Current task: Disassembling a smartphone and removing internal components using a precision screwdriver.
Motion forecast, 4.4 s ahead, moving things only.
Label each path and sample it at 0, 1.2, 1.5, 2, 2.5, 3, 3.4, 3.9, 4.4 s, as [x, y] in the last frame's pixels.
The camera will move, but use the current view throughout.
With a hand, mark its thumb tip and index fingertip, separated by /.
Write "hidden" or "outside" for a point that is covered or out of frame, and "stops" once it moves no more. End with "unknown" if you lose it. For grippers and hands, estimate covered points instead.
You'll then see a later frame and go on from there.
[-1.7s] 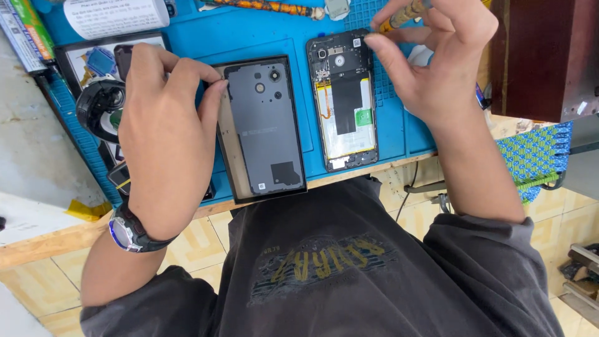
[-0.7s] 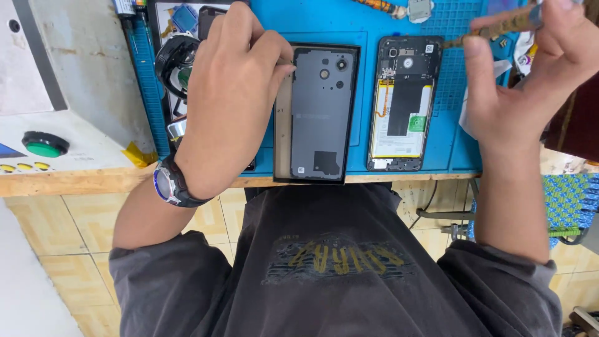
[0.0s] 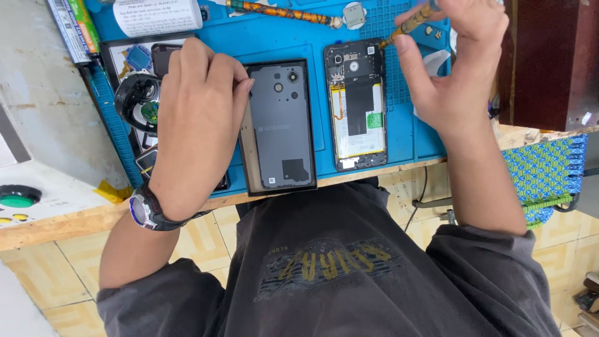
yellow patterned precision screwdriver with silver cap: [414, 21] [410, 13] [406, 13] [410, 111] [387, 119] [391, 118] [409, 127] [419, 27] [403, 25]
left hand: [242, 78]/[234, 80] [272, 98]/[286, 100] [289, 116]/[310, 131] [317, 195]/[271, 212] [315, 195]/[260, 214] [316, 189]/[265, 209] [319, 184]/[286, 196] [202, 53]/[156, 67] [222, 57]/[164, 56]
right hand: [405, 36]/outside [385, 37]/outside [381, 37]/outside [396, 146]/[475, 53] [373, 151]/[444, 65] [371, 147]/[456, 73] [372, 148]/[488, 96] [386, 41]/[457, 9] [378, 41]/[437, 1]

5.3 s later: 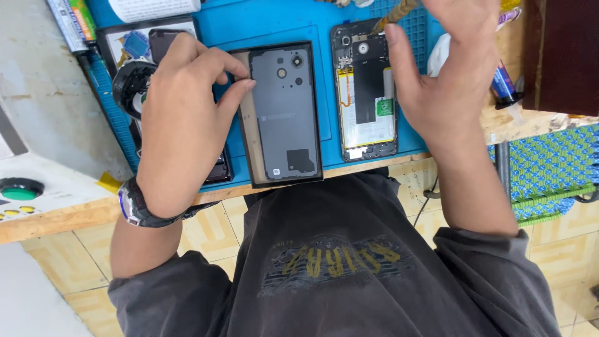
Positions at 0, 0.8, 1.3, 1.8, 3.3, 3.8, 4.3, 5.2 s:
yellow patterned precision screwdriver with silver cap: [399, 11] [402, 6] outside outside [428, 102] [445, 126] [375, 22] [358, 28]
left hand: [247, 81]/[241, 73] [249, 73]/[244, 71] [278, 91]/[270, 90] [296, 112]/[286, 98] [305, 181]/[243, 196] [319, 162]/[256, 126] [122, 45]/[69, 56] [195, 48]/[137, 48]
right hand: [396, 22]/outside [390, 9]/[404, 14] [387, 10]/[405, 4] [371, 16]/[399, 22] [388, 124]/[534, 51] [381, 101]/[590, 146] [352, 36]/[403, 3] [342, 44]/[370, 12]

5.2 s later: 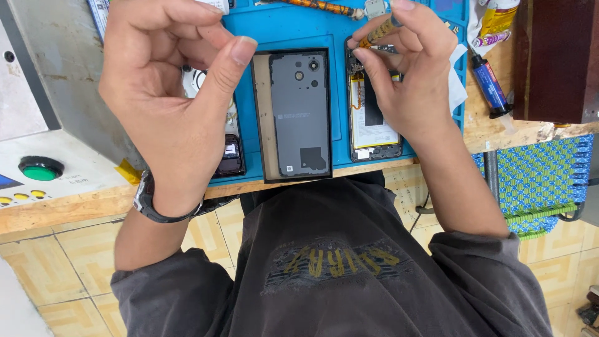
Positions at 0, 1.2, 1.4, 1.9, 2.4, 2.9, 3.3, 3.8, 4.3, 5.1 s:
yellow patterned precision screwdriver with silver cap: [380, 32] [377, 31] [368, 30] [374, 31] [370, 33] [378, 36] [380, 40] [376, 33] [373, 29] [434, 87]
left hand: [248, 32]/[204, 25] [265, 85]/[249, 86] [261, 84]/[248, 86] [261, 82]/[256, 80] [293, 101]/[283, 113] [315, 88]/[331, 83] [351, 95]/[378, 103] [339, 100]/[346, 91] [341, 106]/[332, 100] [367, 162]/[350, 166]
right hand: [361, 48]/[397, 14] [355, 45]/[392, 15] [360, 46]/[387, 13] [352, 43]/[394, 9] [351, 50]/[384, 3] [357, 54]/[391, 8] [360, 57]/[387, 19] [357, 50]/[381, 8] [354, 47]/outside [425, 107]/[501, 31]

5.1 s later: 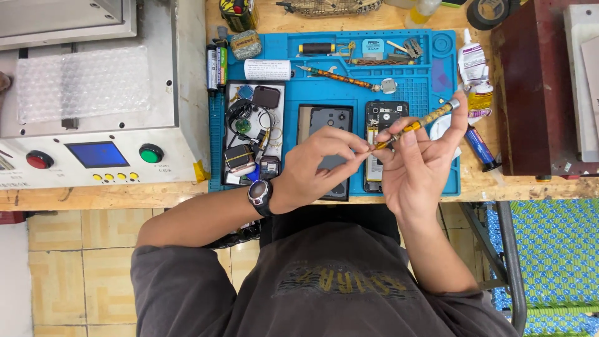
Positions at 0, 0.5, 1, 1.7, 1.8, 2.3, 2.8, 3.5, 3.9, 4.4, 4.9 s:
yellow patterned precision screwdriver with silver cap: [416, 125] [423, 129] [427, 143] [418, 74] [415, 75] [405, 76] [403, 78] [401, 81] [405, 81] [404, 82] [396, 79]
left hand: [365, 162]/[352, 157] [364, 162]/[356, 155] [364, 156]/[361, 149] [378, 178]/[376, 174] [376, 196]/[397, 206] [369, 191]/[395, 205] [294, 124]/[290, 110] [302, 138]/[297, 139] [306, 133]/[300, 133] [316, 113]/[314, 113] [337, 111]/[336, 110]
right hand: [407, 134]/[459, 97] [406, 136]/[469, 104] [402, 139]/[479, 129] [397, 86]/[434, 58] [395, 87]/[431, 60] [392, 91]/[419, 62] unknown

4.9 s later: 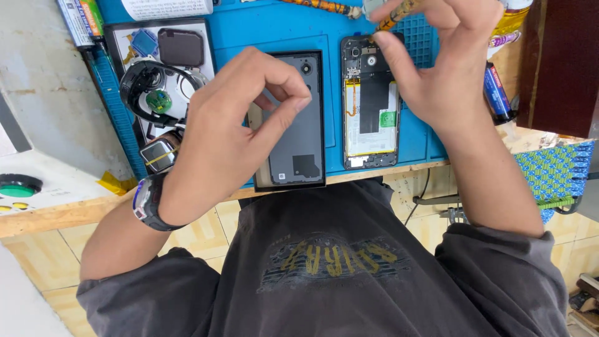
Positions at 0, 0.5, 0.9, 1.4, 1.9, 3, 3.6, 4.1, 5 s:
yellow patterned precision screwdriver with silver cap: [398, 14] [499, 137] [442, 157] [440, 175] [504, 101] [446, 17] [438, 17] [452, 18] hidden
left hand: [301, 97]/[300, 101] [348, 167]/[340, 156] [346, 182]/[345, 173] [348, 175]/[342, 165] [358, 176]/[350, 154] [365, 208]/[356, 205] [257, 133]/[237, 123] [241, 138]/[268, 156] [281, 132]/[281, 144]
right hand: [374, 34]/[416, 10] [419, 129]/[571, 129] [407, 166]/[530, 142] [395, 170]/[525, 184] [435, 85]/[598, 89] [412, 25]/[489, 1] [430, 31]/[473, 11] [430, 31]/outside unknown

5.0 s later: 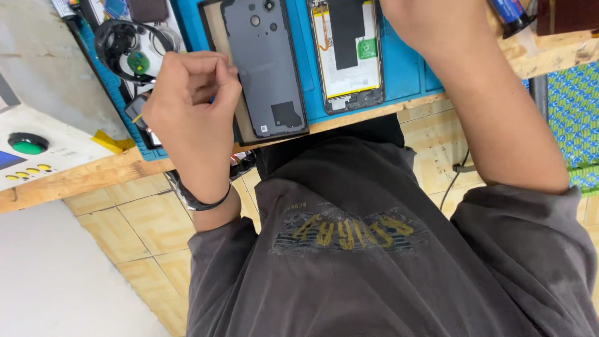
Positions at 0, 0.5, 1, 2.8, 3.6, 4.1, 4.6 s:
yellow patterned precision screwdriver with silver cap: hidden hidden hidden [425, 86] [387, 95] [378, 99] [384, 99]
left hand: [222, 66]/[218, 76] [266, 79]/[258, 86] [341, 114]/[352, 106] [290, 106]/[321, 102] [309, 101]/[325, 110] [314, 97]/[327, 108] [328, 97]/[334, 103]

